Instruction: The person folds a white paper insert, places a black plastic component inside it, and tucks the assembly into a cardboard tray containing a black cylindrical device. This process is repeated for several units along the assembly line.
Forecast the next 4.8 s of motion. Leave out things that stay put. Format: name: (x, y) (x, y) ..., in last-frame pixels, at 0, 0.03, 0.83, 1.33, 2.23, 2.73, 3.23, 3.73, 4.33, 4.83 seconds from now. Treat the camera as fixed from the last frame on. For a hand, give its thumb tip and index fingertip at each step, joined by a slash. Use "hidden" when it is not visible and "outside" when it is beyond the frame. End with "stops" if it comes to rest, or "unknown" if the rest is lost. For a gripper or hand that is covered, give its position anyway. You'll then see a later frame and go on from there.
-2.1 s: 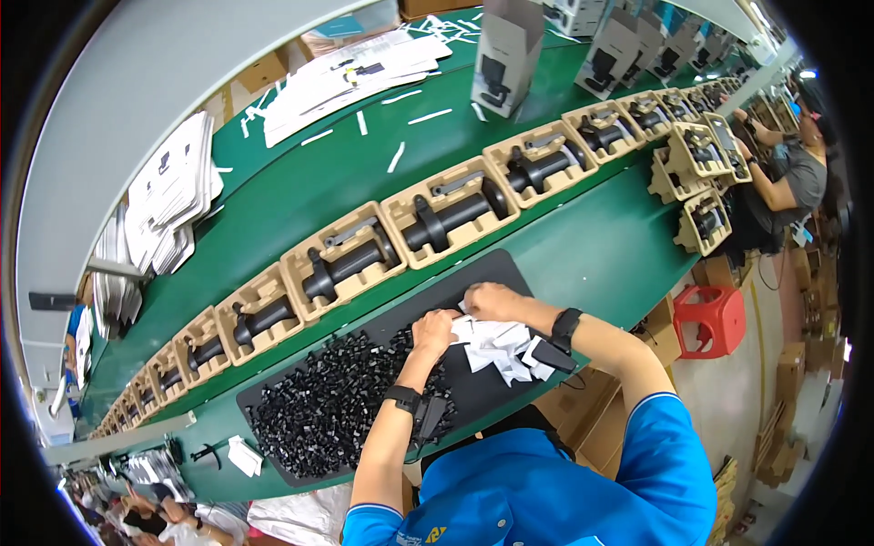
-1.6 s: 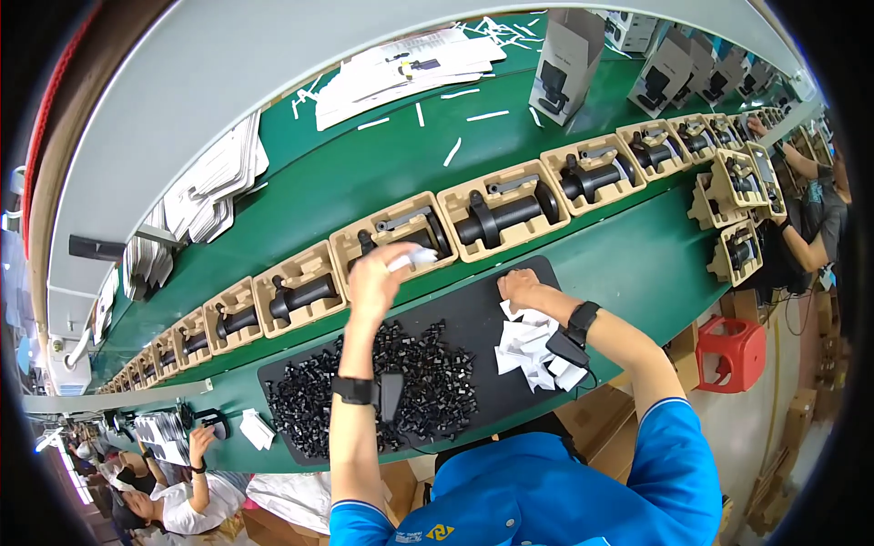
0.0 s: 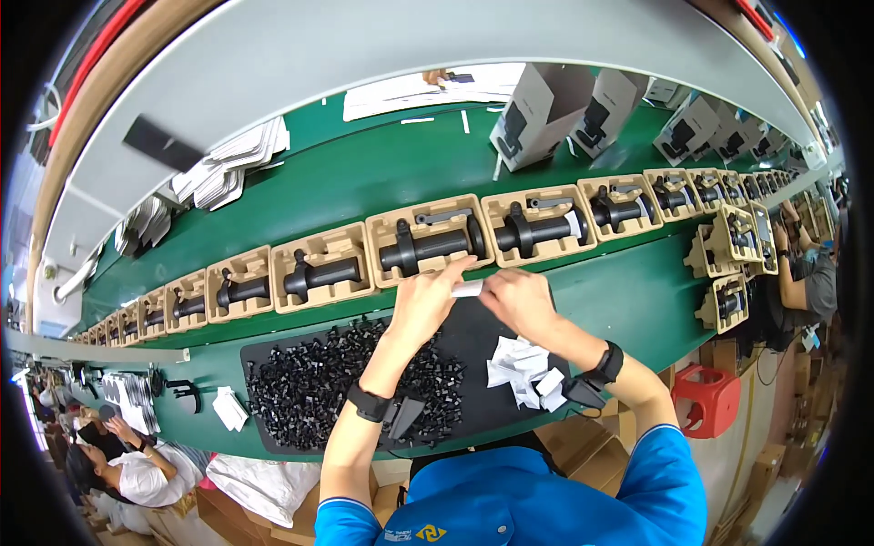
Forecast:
small white paper packet: (470, 288) (467, 287) (472, 224) (475, 235) stops
stack of flat white paper sleeves: (457, 291) (453, 290) (317, 446) (199, 447) (155, 381) (190, 377) (186, 370) (186, 364) (182, 356) (162, 397)
black stand with round base: (184, 394) (184, 394) (184, 394) (184, 394) (174, 380) (237, 397) (353, 257) (365, 253) (345, 255) (345, 255)
black stand with round base: hidden hidden hidden (175, 395) (164, 389) (200, 393) (190, 380) (187, 371) (233, 305) (285, 251)
left hand: (456, 292)/(468, 261) (455, 292)/(466, 260) (325, 440)/(318, 427) (207, 437)/(200, 440) (162, 382)/(157, 372) (214, 403)/(192, 366) (201, 370)/(182, 346) (195, 361)/(179, 343) (185, 355)/(178, 342) (169, 387)/(159, 390)
right hand: (477, 296)/(491, 286) (475, 296)/(489, 289) (465, 232)/(477, 235) (479, 259)/(482, 247) (266, 427)/(265, 409) (246, 418)/(247, 390) (367, 275)/(379, 245) (375, 281)/(383, 257) (240, 328)/(247, 303) (285, 264)/(280, 232)

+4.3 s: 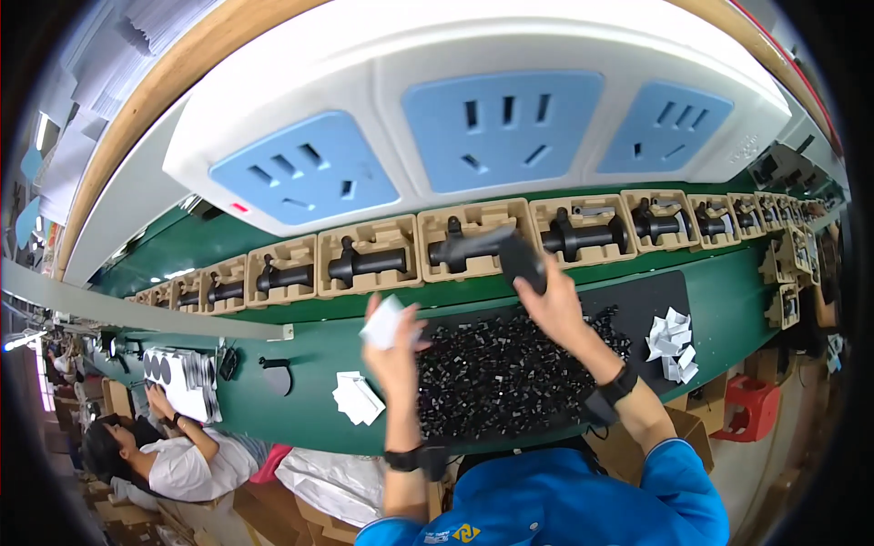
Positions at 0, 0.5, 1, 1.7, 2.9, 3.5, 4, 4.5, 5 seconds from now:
small white paper packet: hidden hidden hidden hidden (679, 380) (679, 380) (666, 383) (711, 323) (615, 227)
stack of flat white paper sleeves: (386, 324) (258, 384) (247, 371) (331, 307) (308, 410) (588, 387) (609, 380) (582, 385) (520, 358)
black stand with round base: (505, 254) (515, 211) (523, 247) (524, 224) stops
black stand with round base: (277, 374) (277, 374) (269, 369) (381, 271) (412, 242) stops
left hand: (404, 321)/(371, 305) (274, 372)/(253, 375) (256, 359)/(247, 355) (334, 296)/(333, 281) (307, 403)/(311, 383) (600, 396)/(602, 381) (628, 385)/(609, 383) (579, 388)/(574, 378) (530, 355)/(529, 339)
right hand: (522, 281)/(536, 252) (538, 222)/(540, 187) (536, 251)/(541, 223) (403, 298)/(412, 267) (554, 323)/(554, 294) (670, 395)/(677, 388) (647, 390)/(660, 390) (697, 336)/(696, 330) (632, 233)/(622, 230)

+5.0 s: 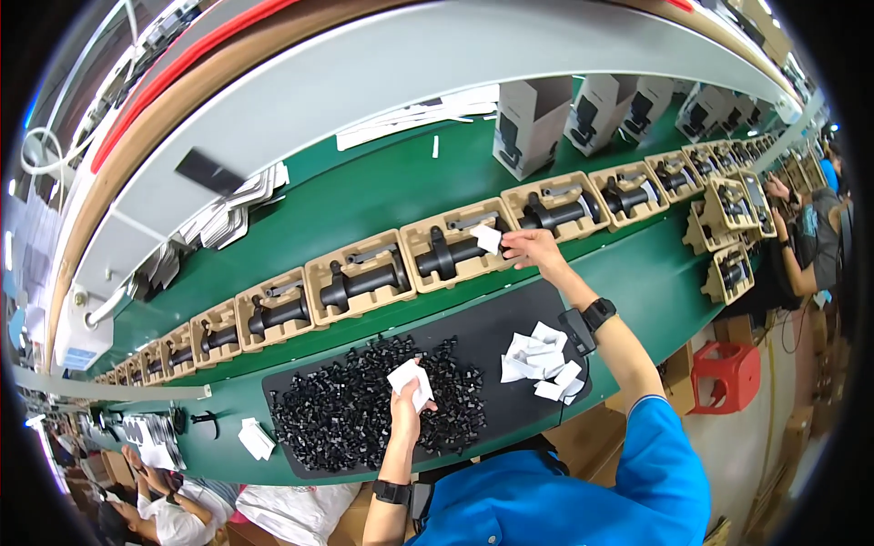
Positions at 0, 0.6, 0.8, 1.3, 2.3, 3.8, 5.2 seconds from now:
small white paper packet: (486, 239) (489, 247) (498, 228) (510, 228) (481, 245) stops
small white paper packet: hidden hidden hidden hidden (410, 396) (420, 252) (361, 287)
stack of flat white paper sleeves: (410, 384) (392, 399) (385, 402) (372, 371) (377, 385) (294, 451) (297, 492)
left hand: (416, 380)/(418, 363) (396, 393)/(397, 377) (388, 395)/(390, 379) (373, 373)/(372, 353) (391, 394)/(380, 363) (293, 447)/(298, 430) (302, 515)/(313, 490)
right hand: (514, 238)/(506, 236) (496, 246)/(491, 237) (503, 232)/(509, 225) (511, 230)/(515, 227) (393, 373)/(397, 386) (393, 266)/(404, 253) (298, 512)/(295, 503)

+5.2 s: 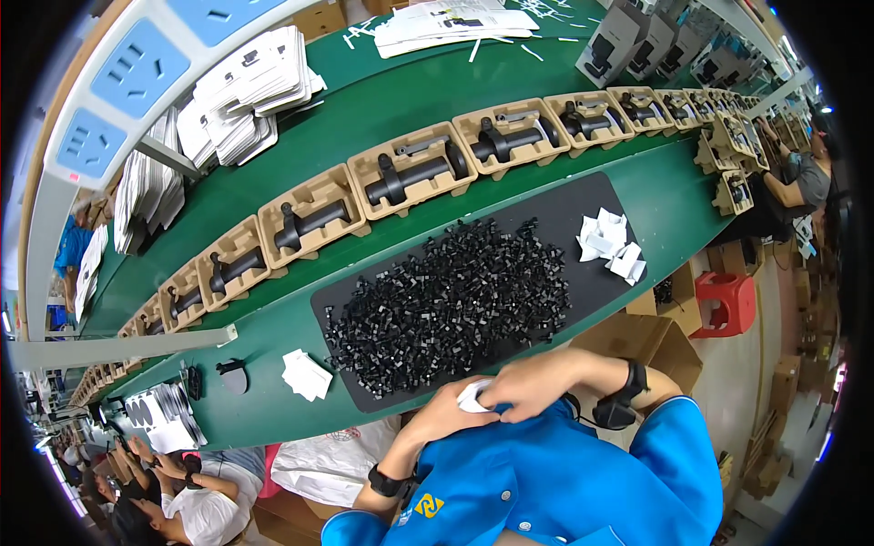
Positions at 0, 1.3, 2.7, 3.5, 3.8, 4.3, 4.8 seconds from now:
small white paper packet: (472, 400) (407, 402) (402, 411) (427, 384) (455, 204) (467, 150) (444, 158)
stack of flat white paper sleeves: (472, 390) (405, 393) (362, 386) (398, 388) (306, 361) (330, 376) (352, 360)
left hand: (491, 418)/(491, 381) (433, 417)/(432, 370) (386, 404)/(385, 365) (416, 387)/(411, 366) (305, 349)/(313, 336) (324, 368)/(332, 352) (371, 366)/(378, 345)
right hand: (503, 407)/(488, 399) (453, 411)/(422, 399) (430, 409)/(395, 403) (426, 398)/(434, 385) (463, 214)/(478, 215) (462, 153)/(469, 155) (373, 391)/(343, 336)

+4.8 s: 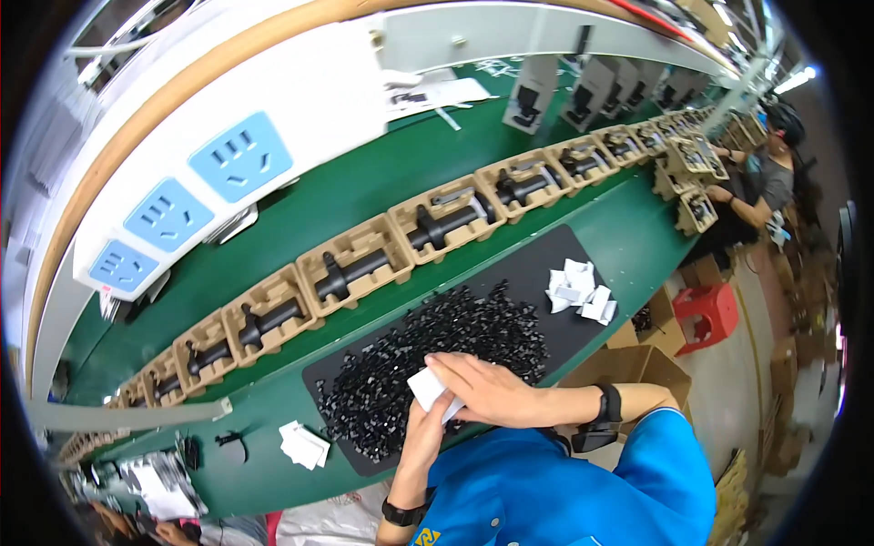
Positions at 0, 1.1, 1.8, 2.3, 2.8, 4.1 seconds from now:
small white paper packet: hidden (421, 448) (398, 431) (404, 464) (389, 448) (404, 464)
stack of flat white paper sleeves: (432, 390) (418, 439) (395, 422) (405, 456) (350, 457) (377, 449)
left hand: (449, 395)/(448, 376) (442, 461)/(436, 429) (425, 444)/(416, 411) (417, 479)/(427, 437) (390, 461)/(363, 422) (394, 461)/(383, 428)
right hand: (459, 416)/(432, 362) (450, 393)/(438, 393) (433, 408)/(419, 394) (456, 465)/(428, 459) (407, 465)/(381, 426) (404, 455)/(399, 439)

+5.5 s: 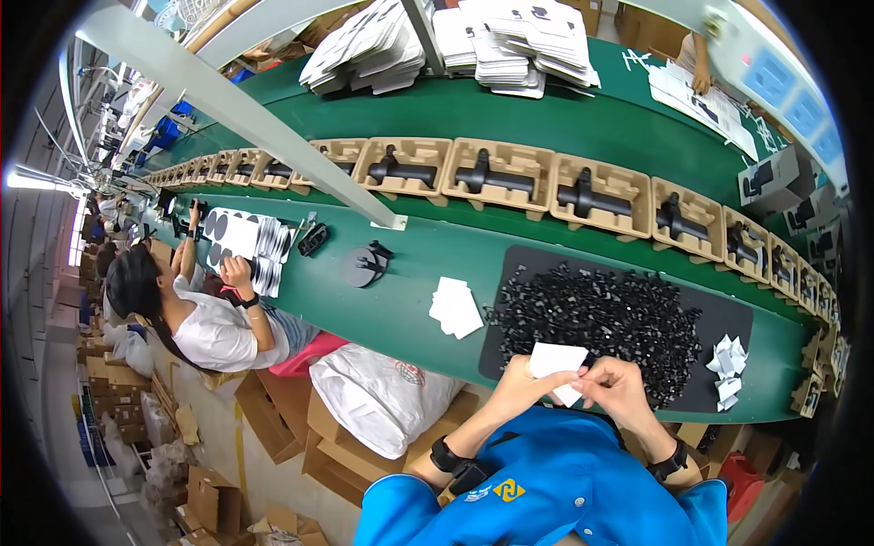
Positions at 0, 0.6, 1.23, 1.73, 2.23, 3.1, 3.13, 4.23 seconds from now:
small white paper packet: (568, 390) (394, 268) (462, 309) (635, 322) (611, 275) (613, 246) (617, 245) (566, 277)
stack of flat white paper sleeves: (554, 360) (397, 264) (428, 284) (618, 310) (586, 253) (585, 222) (587, 221) (541, 250)
black stand with round base: (367, 269) (384, 255) (470, 293) (626, 301) (722, 217) (709, 228) stops
black stand with round base: (377, 255) (387, 249) (453, 285) (610, 287) (571, 251) (621, 277) (623, 281) (650, 193)
left hand: (570, 376)/(577, 364) (396, 270)/(397, 262) (455, 285)/(454, 265) (628, 309)/(634, 297) (607, 254)/(601, 241) (607, 226)/(597, 217) (608, 225)/(598, 216) (561, 256)/(559, 252)
right hand: (580, 383)/(583, 386) (555, 358)/(553, 355) (459, 330)/(512, 270) (616, 335)/(608, 311) (725, 233)/(736, 225) (614, 317)/(631, 263) (614, 308)/(632, 259) (601, 253)/(597, 247)

